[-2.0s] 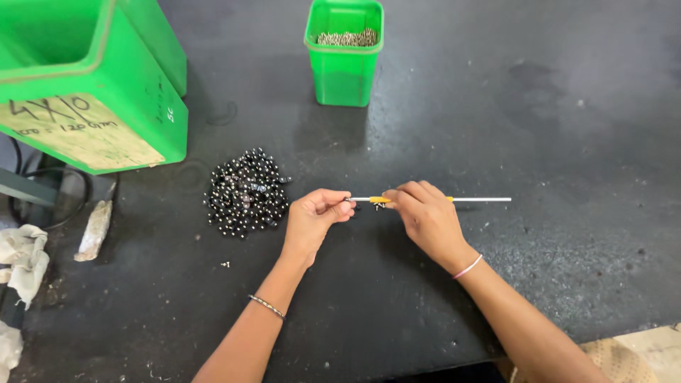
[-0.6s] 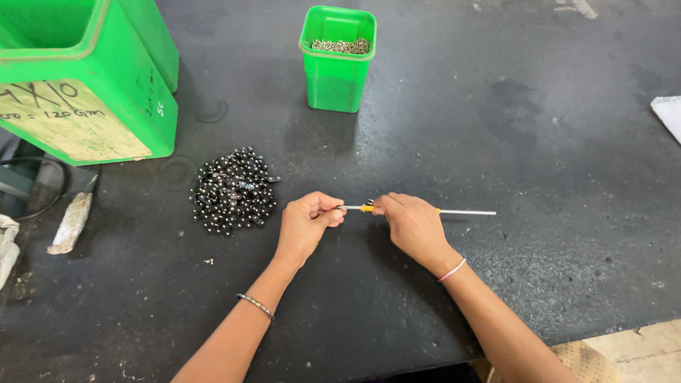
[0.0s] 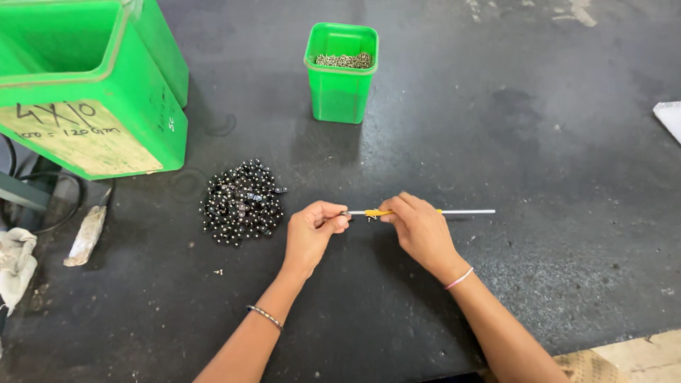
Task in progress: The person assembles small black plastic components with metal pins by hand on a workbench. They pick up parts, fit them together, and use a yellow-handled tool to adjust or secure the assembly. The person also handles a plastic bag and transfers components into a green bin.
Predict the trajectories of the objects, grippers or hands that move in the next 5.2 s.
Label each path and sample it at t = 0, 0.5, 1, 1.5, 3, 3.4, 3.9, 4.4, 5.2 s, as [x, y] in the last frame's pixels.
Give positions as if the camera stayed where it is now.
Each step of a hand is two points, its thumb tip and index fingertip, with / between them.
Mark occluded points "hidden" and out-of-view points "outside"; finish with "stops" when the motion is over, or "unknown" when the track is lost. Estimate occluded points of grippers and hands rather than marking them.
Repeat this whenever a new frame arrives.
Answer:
yellow-handled metal tool: [419, 213] [415, 209] [413, 208] [414, 210] [412, 214] [410, 217] [408, 221] [414, 215] [458, 212]
small black plastic component: [345, 214] [342, 215] [342, 214] [339, 215] [336, 221] [335, 222] [333, 221] [327, 218] hidden
left hand: [343, 217]/[345, 208] [341, 217]/[342, 209] [341, 217]/[343, 210] [339, 219]/[340, 213] [337, 224]/[338, 217] [335, 226]/[336, 218] [334, 225]/[335, 218] [322, 219]/[322, 212] [332, 228]/[334, 216]
right hand: [386, 215]/[386, 210] [385, 212]/[384, 208] [384, 211]/[384, 207] [384, 214]/[383, 211] [380, 224]/[381, 217] [378, 228]/[382, 221] [374, 232]/[378, 221] [382, 221]/[384, 213] [377, 231]/[380, 234]

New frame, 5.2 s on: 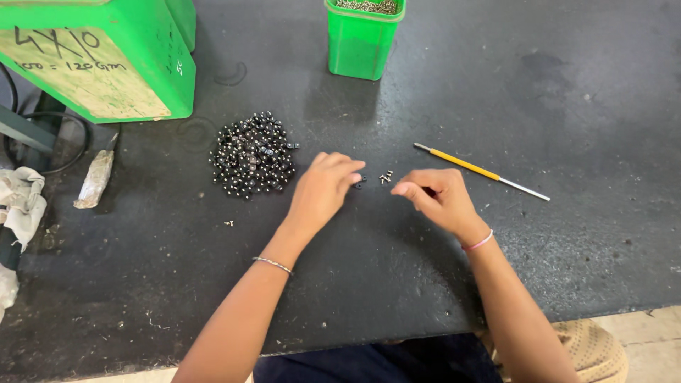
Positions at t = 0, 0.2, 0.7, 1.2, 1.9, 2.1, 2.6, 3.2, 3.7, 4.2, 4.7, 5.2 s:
small black plastic component: hidden hidden [357, 172] [364, 179] [370, 178] [370, 178] [374, 177] [381, 175] [374, 175] [376, 176] [365, 177] [367, 180]
left hand: [354, 176]/[357, 163] [367, 181]/[366, 170] [356, 173]/[353, 170] [358, 181]/[361, 170] [363, 180]/[359, 166] [366, 181]/[361, 166] [372, 184]/[366, 164] [381, 182]/[375, 163] [368, 169]/[375, 161] [373, 182]/[376, 166] [363, 183]/[355, 161] [365, 186]/[357, 159]
right hand: [402, 182]/[404, 186] [412, 171]/[413, 165] [394, 182]/[388, 171] [395, 179]/[392, 173] [380, 184]/[380, 174] [379, 184]/[379, 174] [383, 180]/[385, 173] [393, 176]/[386, 169] [405, 178]/[400, 167] [401, 176]/[403, 171] [374, 183]/[376, 175] [375, 183]/[377, 175]

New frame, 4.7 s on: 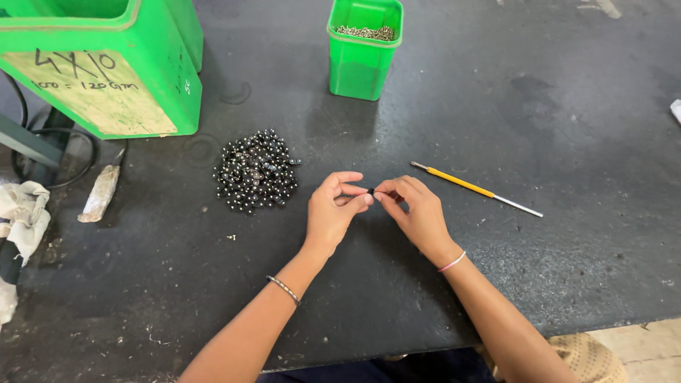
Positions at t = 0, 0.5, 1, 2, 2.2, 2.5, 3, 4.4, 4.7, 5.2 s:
small black plastic component: hidden hidden hidden hidden hidden [357, 193] [369, 195] [381, 191] [371, 183] [377, 185]
left hand: [368, 197]/[360, 177] [370, 200]/[362, 175] [372, 200]/[365, 177] [354, 203]/[354, 196] [351, 201]/[349, 197] [353, 195]/[351, 189] [364, 200]/[364, 194] [377, 198]/[377, 190] [369, 185]/[366, 181] [375, 192]/[377, 182]
right hand: [379, 197]/[381, 190] [380, 197]/[382, 189] [383, 198]/[378, 191] [395, 197]/[393, 187] [389, 202]/[387, 192] [384, 201]/[384, 195] [380, 198]/[380, 190] [392, 191]/[387, 183] [411, 189]/[408, 180] [406, 198]/[404, 193]

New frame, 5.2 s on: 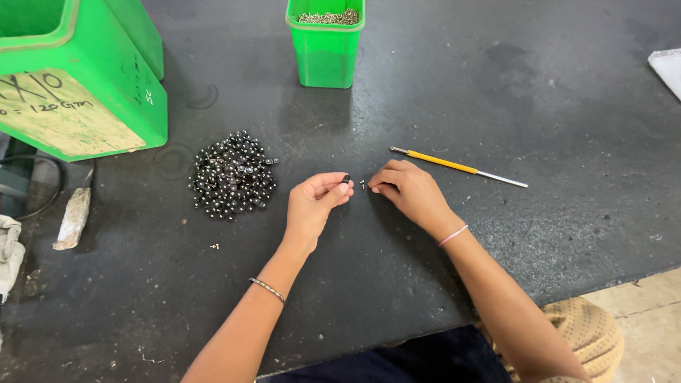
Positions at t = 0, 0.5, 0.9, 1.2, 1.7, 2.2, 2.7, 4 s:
small green container of metal pins: [326, 35] [326, 35] [326, 35] [326, 35] [326, 35] [326, 35] [326, 35] [312, 32]
small black plastic component: [346, 179] [347, 183] [347, 187] [346, 189] [328, 179] hidden hidden hidden
left hand: [344, 186]/[345, 176] [345, 191]/[343, 185] [345, 195]/[344, 189] [344, 196]/[344, 190] [319, 184]/[316, 178] [247, 169]/[242, 159] [283, 193]/[283, 186] [276, 172]/[272, 161]
right hand: [377, 190]/[373, 184] [358, 188]/[358, 181] [355, 191]/[355, 183] [355, 191]/[351, 182] [366, 180]/[360, 170] [362, 202]/[347, 194] [333, 205]/[332, 196] [283, 41]/[297, 28]

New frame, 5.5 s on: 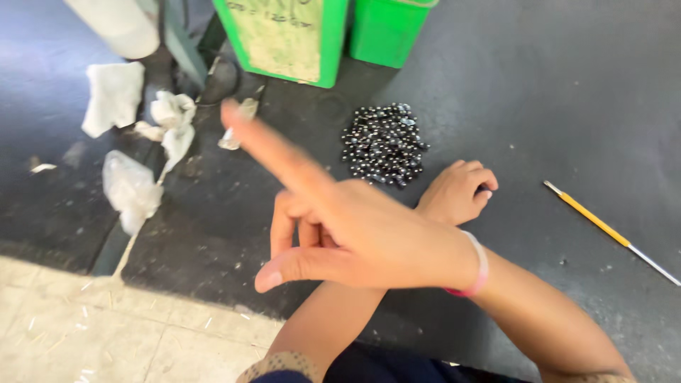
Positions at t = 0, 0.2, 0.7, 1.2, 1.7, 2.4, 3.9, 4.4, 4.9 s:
left hand: [486, 192]/[490, 188] [494, 205]/[502, 200] [451, 174]/[456, 163] [389, 261]/[397, 253] [391, 245]/[396, 242] [427, 242]/[433, 237] unknown
right hand: [280, 280]/[255, 143] [267, 368]/[235, 313] outside outside/[489, 379] [511, 349]/[494, 341] [535, 345]/[522, 337] [526, 334]/[512, 325] [499, 305]/[507, 260] [426, 134]/[424, 105]

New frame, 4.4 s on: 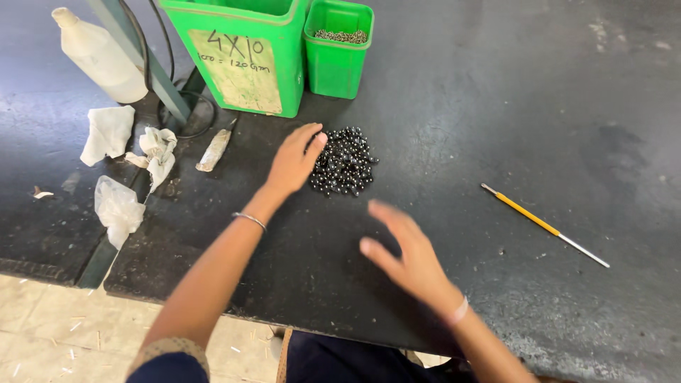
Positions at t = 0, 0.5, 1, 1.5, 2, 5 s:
pile of black plastic components: [342, 162] [342, 166] [390, 186] [424, 178] [437, 181] [404, 194]
left hand: [323, 137]/[319, 125] [335, 136]/[326, 120] [383, 142]/[387, 140] [435, 142]/[438, 137] [431, 140]/[440, 137] unknown
right hand: [372, 247]/[377, 215] [333, 137]/[332, 117] [392, 149]/[390, 139] [443, 151]/[430, 141] [479, 156]/[468, 155] [422, 122]/[430, 123]

